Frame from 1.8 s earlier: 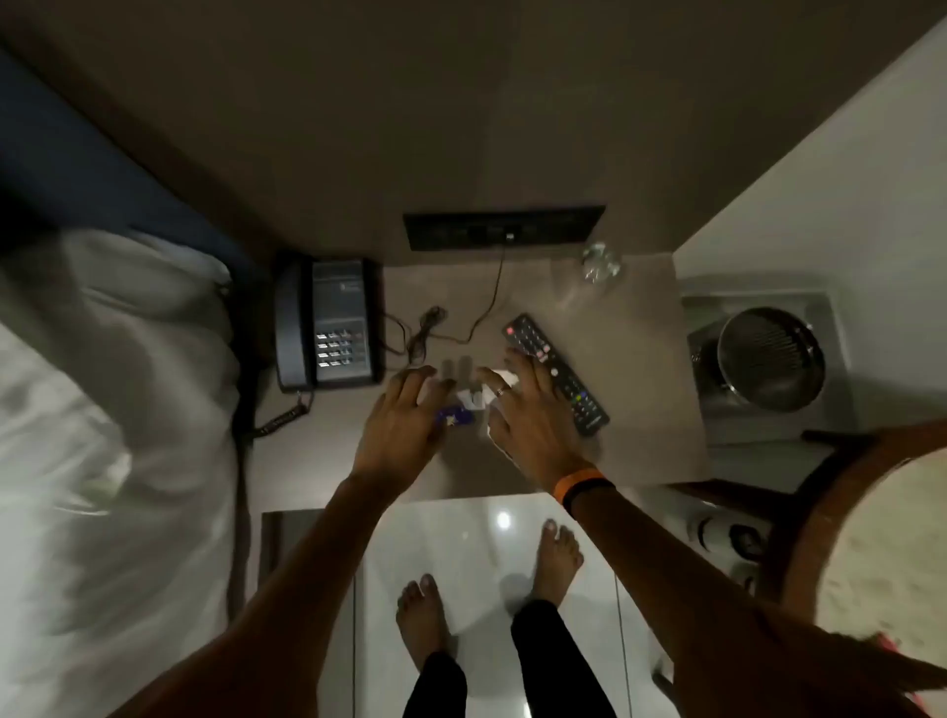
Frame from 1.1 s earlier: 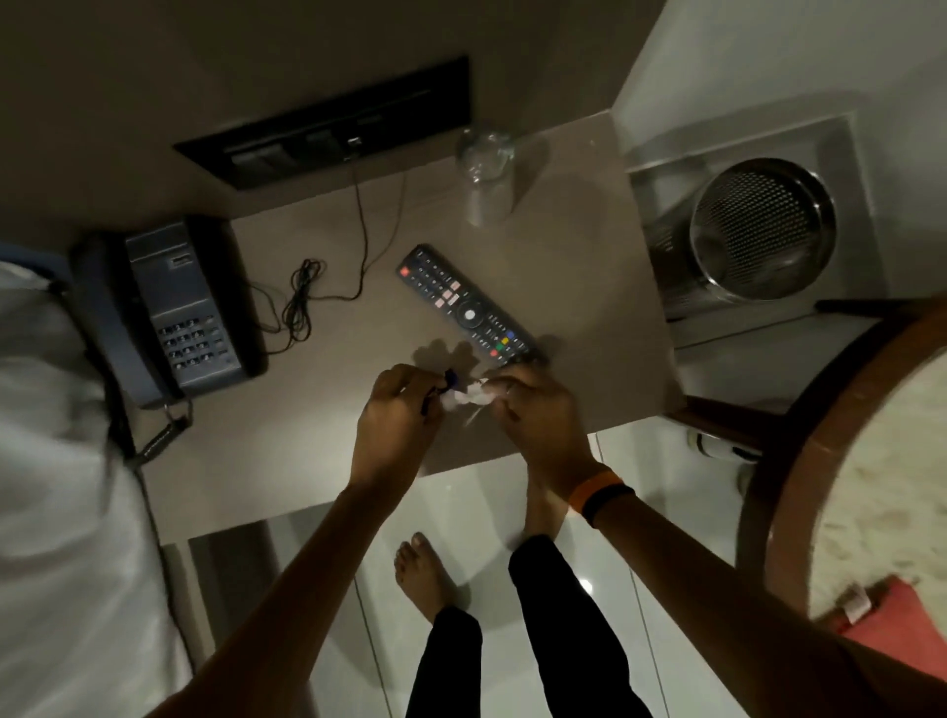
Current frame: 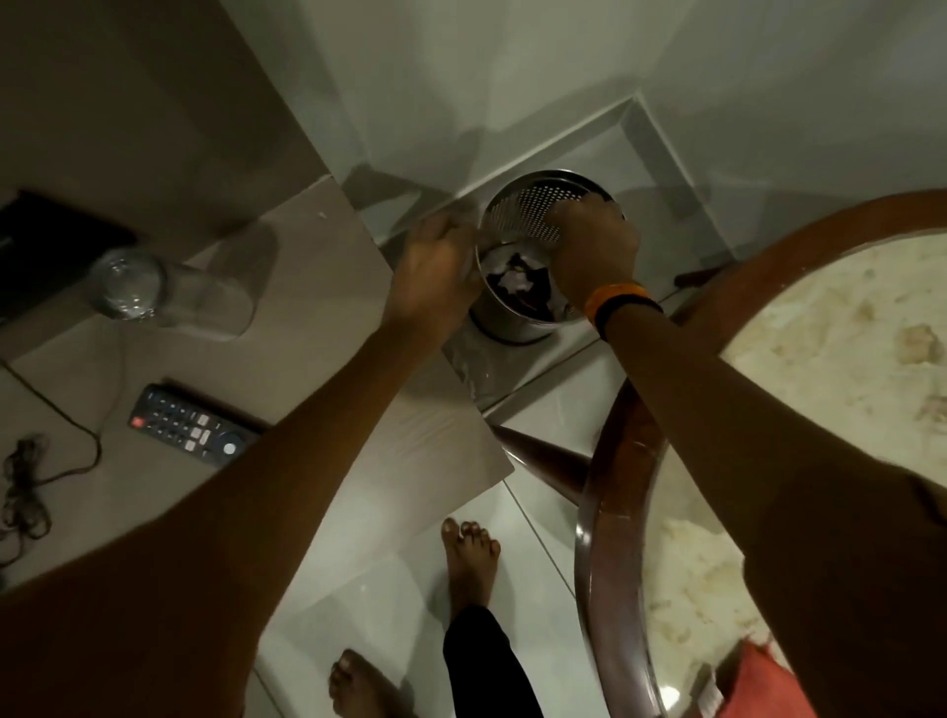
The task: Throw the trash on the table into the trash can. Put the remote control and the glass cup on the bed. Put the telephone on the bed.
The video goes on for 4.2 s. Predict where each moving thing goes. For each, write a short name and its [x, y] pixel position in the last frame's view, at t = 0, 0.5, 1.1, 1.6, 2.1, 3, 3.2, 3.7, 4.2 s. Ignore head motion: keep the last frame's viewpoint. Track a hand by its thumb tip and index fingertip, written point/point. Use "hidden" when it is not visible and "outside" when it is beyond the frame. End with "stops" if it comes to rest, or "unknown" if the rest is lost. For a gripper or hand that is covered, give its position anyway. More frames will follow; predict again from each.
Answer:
black remote control: [207, 432] [207, 432] [44, 713] outside outside hidden hidden outside outside
clear glass cup: [170, 295] [170, 295] [74, 513] outside outside hidden hidden outside outside
left hand: [473, 273]/[475, 241] [219, 463]/[220, 391] outside/[47, 713] outside outside outside outside outside outside
right hand: [557, 250]/[562, 225] [270, 380]/[270, 298] [101, 578]/[112, 529] outside outside outside outside outside outside

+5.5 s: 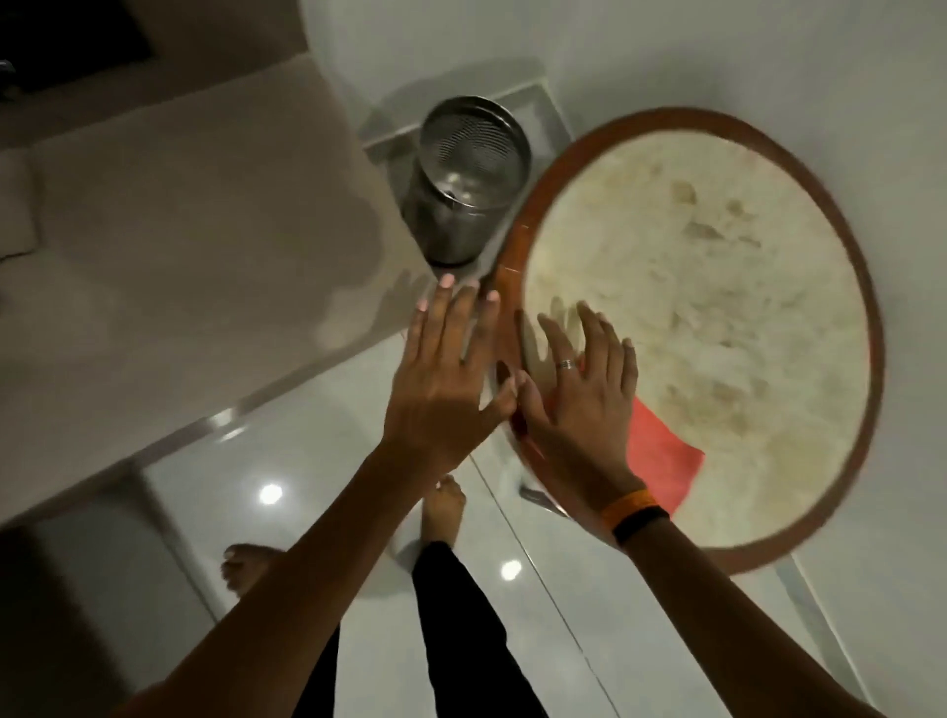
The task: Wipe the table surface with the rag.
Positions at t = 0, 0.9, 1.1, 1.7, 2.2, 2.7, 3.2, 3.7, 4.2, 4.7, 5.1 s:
red rag: [644, 452] [126, 396] outside outside outside [71, 371] [157, 136] [253, 305] [279, 122] [359, 260] [290, 313]
left hand: [526, 371]/[496, 310] [180, 412]/[187, 391] outside outside outside [150, 423]/[98, 387] [177, 176]/[157, 135] [287, 370]/[253, 337] [283, 177]/[267, 137] [376, 328]/[362, 283] [289, 341]/[286, 320]
right hand: [532, 376]/[554, 324] [197, 398]/[189, 372] [0, 485]/outside outside outside [148, 406]/[108, 379] [209, 174]/[194, 135] [290, 348]/[272, 320] [316, 150]/[294, 117] [436, 297]/[367, 248] [333, 312]/[313, 303]

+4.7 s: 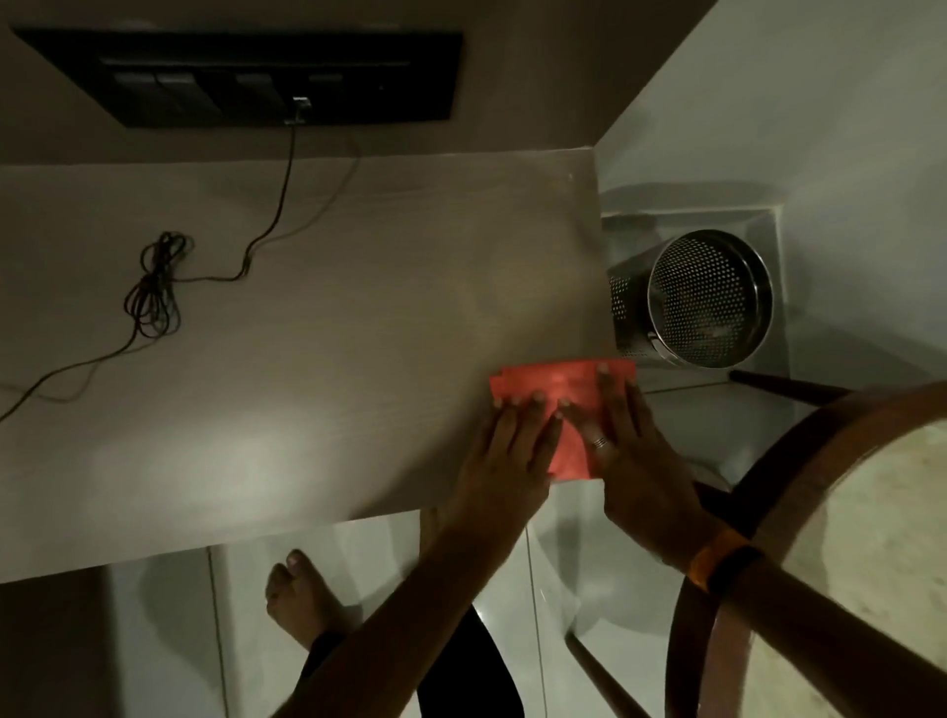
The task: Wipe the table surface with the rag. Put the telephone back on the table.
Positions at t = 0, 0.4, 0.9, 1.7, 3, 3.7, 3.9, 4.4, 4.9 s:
black desk telephone: hidden hidden hidden hidden hidden outside outside outside [44, 268]
red rag: [562, 415] [488, 494] [305, 438] outside [286, 486] stops
thin black bundled telephone cable: [157, 284] [157, 284] [152, 288] outside [136, 290] stops
left hand: [539, 482]/[544, 424] [463, 507]/[464, 468] [169, 356]/[163, 313] outside [59, 567]/[21, 512] unknown
right hand: [620, 474]/[571, 395] [521, 484]/[498, 454] [284, 439]/[249, 400] outside [127, 587]/[87, 504] unknown

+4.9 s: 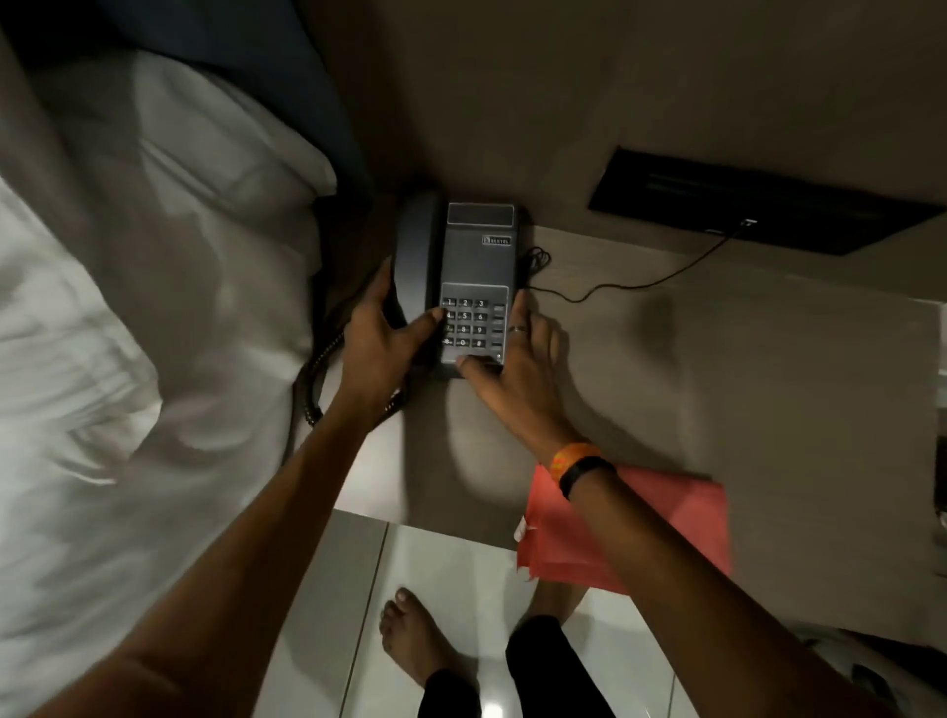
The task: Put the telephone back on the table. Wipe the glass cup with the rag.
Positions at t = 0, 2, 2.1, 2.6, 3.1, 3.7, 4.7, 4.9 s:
clear glass cup: outside outside outside outside outside outside [505, 477] [509, 461]
black desk telephone: [457, 284] [441, 293] stops
red rag: [624, 529] [440, 215] [441, 238] [458, 388] [586, 514] outside outside [607, 537]
left hand: [435, 311]/[405, 260] [406, 240]/[408, 192] [401, 279]/[408, 229] [422, 490]/[422, 445] [556, 565]/[551, 515] outside [520, 465]/[515, 446] [502, 429]/[501, 423]
right hand: [461, 355]/[527, 291] [469, 257]/[425, 212] [479, 288]/[424, 246] [471, 453]/[438, 431] [582, 577]/[579, 523] outside [533, 515]/[543, 459] [562, 557]/[546, 499]

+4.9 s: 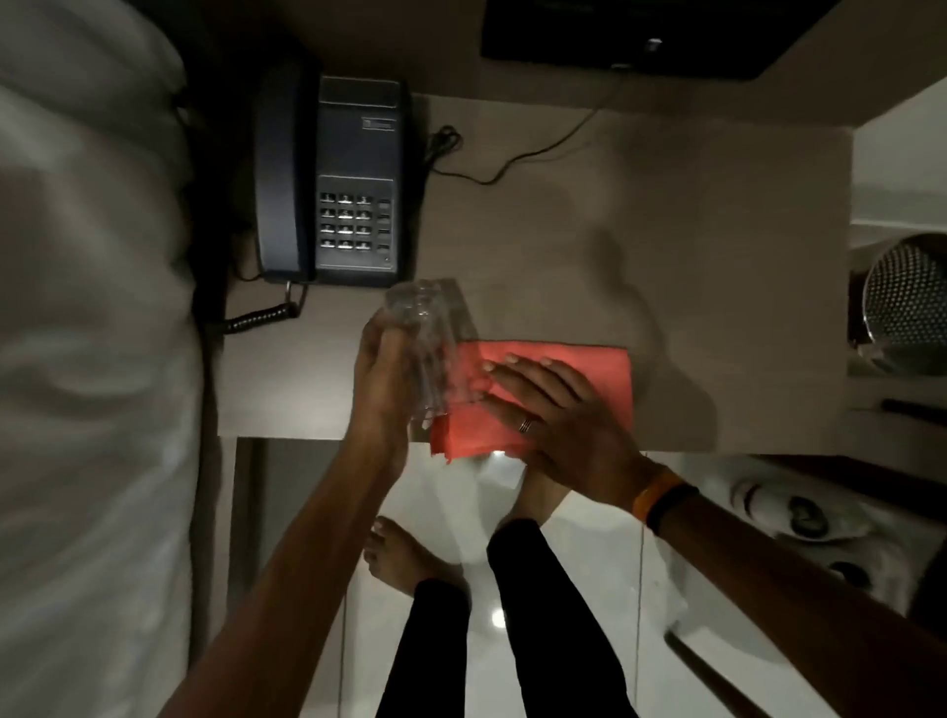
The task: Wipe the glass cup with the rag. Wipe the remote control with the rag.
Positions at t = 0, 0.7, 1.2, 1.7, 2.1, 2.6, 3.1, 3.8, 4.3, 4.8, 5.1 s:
clear glass cup: [432, 348] [542, 364] [515, 329] [529, 357] [529, 336] [573, 246] [737, 124] [729, 132] stops
red rag: [536, 397] [582, 314] [558, 295] [530, 270] [566, 310] [528, 393] stops
left hand: [419, 316]/[425, 318] [536, 325]/[526, 300] [525, 302]/[516, 273] [501, 286]/[516, 286] [519, 305]/[530, 302] [603, 253]/[544, 198] [746, 177]/[703, 102] [547, 286]/[485, 208] outside outside outside
right hand: [509, 440]/[486, 388] [559, 309]/[520, 314] [555, 321]/[536, 297] [550, 284]/[552, 239] [585, 300]/[586, 263] [606, 324]/[602, 275] [716, 187]/[743, 142] [569, 284]/[589, 227] outside outside outside

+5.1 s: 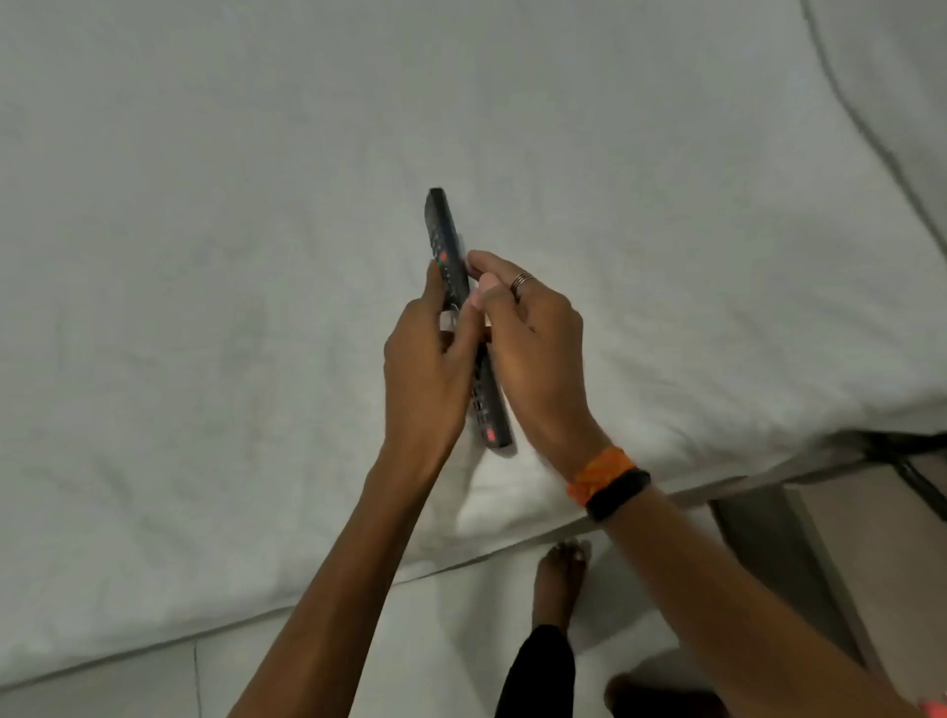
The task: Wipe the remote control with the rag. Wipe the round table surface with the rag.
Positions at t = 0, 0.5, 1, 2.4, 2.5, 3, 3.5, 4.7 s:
black remote control: [466, 315] outside outside outside outside outside outside outside
red rag: [935, 711] [935, 711] outside outside outside outside outside outside
left hand: [482, 289]/[478, 253] outside outside outside outside outside outside outside
right hand: [506, 285]/[489, 255] outside outside outside outside outside outside outside

